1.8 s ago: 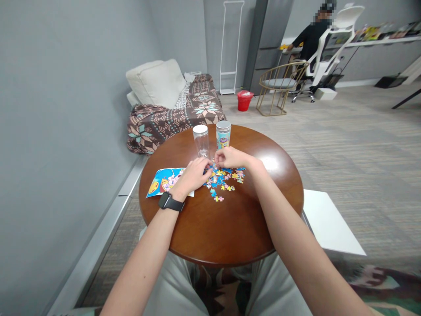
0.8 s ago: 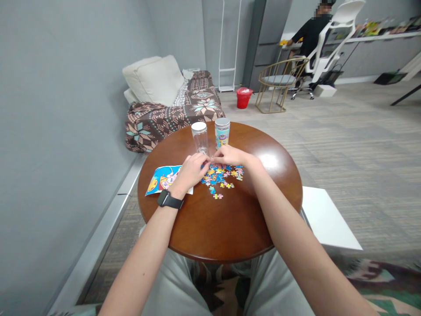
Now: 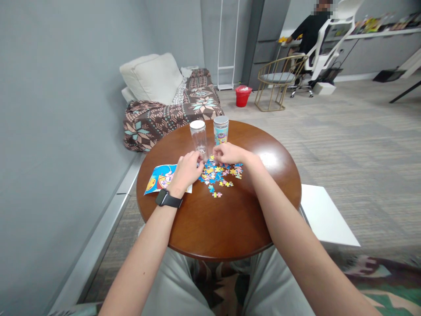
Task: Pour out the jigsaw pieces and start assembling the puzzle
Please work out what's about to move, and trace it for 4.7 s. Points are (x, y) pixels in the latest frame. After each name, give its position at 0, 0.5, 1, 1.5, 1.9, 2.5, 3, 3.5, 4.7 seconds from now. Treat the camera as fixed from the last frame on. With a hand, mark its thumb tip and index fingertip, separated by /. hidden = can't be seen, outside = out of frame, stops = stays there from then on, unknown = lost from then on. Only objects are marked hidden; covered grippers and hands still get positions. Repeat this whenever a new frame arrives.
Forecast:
yellow and pink jigsaw piece: (217, 195) (217, 195) (217, 195) (217, 195) (217, 195) (217, 195) (219, 186) hidden hidden
left hand: (201, 162)/(202, 162) (197, 161)/(199, 164) (191, 161)/(190, 164) (208, 175)/(197, 167) (212, 166)/(203, 168) (214, 176)/(204, 172) (221, 186)/(207, 174) (215, 172)/(211, 173) (227, 187)/(229, 187)
right hand: (219, 160)/(216, 162) (220, 154)/(221, 157) (227, 141)/(232, 152) (230, 147)/(231, 157) (228, 146)/(230, 157) (225, 146)/(229, 156) (227, 147)/(228, 157) (226, 147)/(228, 157) (223, 153)/(227, 161)

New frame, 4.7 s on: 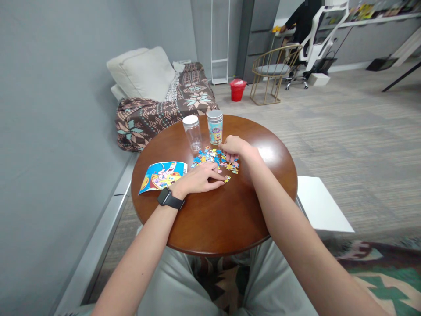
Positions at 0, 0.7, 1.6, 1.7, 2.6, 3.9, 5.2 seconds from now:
left hand: (223, 183)/(226, 183) (218, 176)/(221, 169) (214, 161)/(211, 157) (213, 158)/(209, 157) (214, 162)/(210, 160) (210, 165)/(209, 165) (210, 162)/(209, 160)
right hand: (218, 149)/(222, 156) (224, 154)/(220, 153) (213, 158)/(211, 154) (211, 161)/(209, 155) (213, 164)/(210, 159) (212, 166)/(206, 163) (206, 161)/(209, 163)

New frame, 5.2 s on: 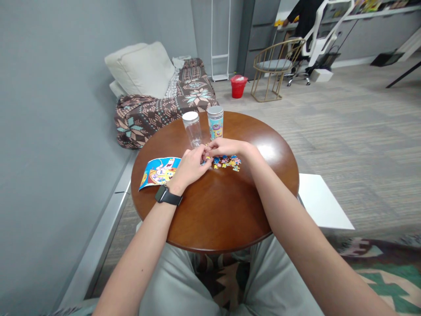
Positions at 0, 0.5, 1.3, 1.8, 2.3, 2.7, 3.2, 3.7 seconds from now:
left hand: (210, 159)/(209, 157) (212, 160)/(209, 155) (208, 156)/(211, 154) (206, 156)/(210, 148) (216, 161)/(217, 159) (217, 165)/(217, 163) (213, 166)/(214, 163) (207, 165)/(211, 164)
right hand: (207, 157)/(209, 160) (207, 156)/(214, 157) (212, 153)/(213, 154) (210, 150)/(207, 151) (217, 160)/(216, 160) (219, 161)/(223, 164) (218, 162)/(222, 164) (224, 153)/(222, 155)

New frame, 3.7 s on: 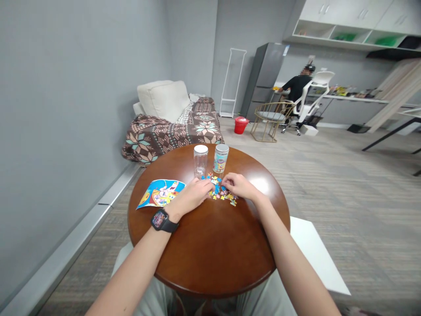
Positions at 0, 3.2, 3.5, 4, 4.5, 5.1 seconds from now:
pile of colorful jigsaw pieces: (220, 190) (219, 191) (211, 190) stops
left hand: (209, 194)/(212, 195) (211, 185)/(209, 193) (197, 176)/(194, 182) stops

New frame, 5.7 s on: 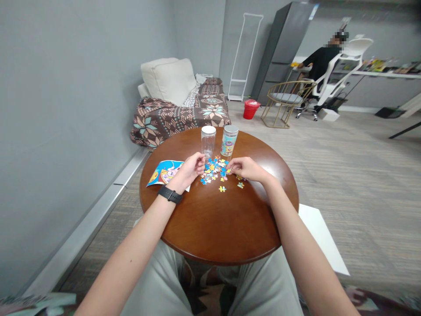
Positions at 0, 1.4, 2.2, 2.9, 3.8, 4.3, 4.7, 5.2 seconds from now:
yellow patterned jigsaw piece: (229, 171) (229, 168) (229, 167) (221, 164) stops
left hand: (206, 156)/(201, 161) (205, 157)/(200, 162) (205, 156)/(200, 162) (223, 170)/(220, 171) (221, 166)/(218, 171) (221, 166)/(219, 172) (221, 165)/(218, 171) (220, 163)/(213, 171)
right hand: (233, 173)/(227, 171) (227, 169)/(227, 164) (229, 168)/(230, 160) (224, 166)/(225, 160) (221, 170)/(222, 166) (223, 168)/(224, 163) (224, 169)/(224, 163) (221, 169)/(221, 165)

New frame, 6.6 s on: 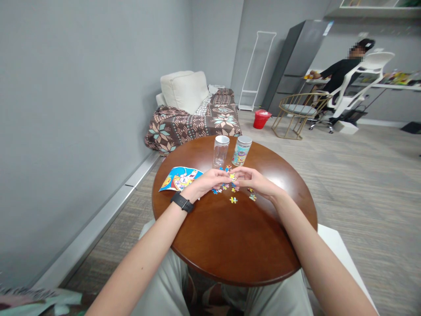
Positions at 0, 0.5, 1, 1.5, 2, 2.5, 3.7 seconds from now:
right hand: (234, 184)/(229, 176) (233, 189)/(238, 177) (229, 188)/(242, 181) (233, 178)/(234, 187) (230, 184)/(229, 190) (230, 184)/(234, 187) (233, 183)/(238, 178)

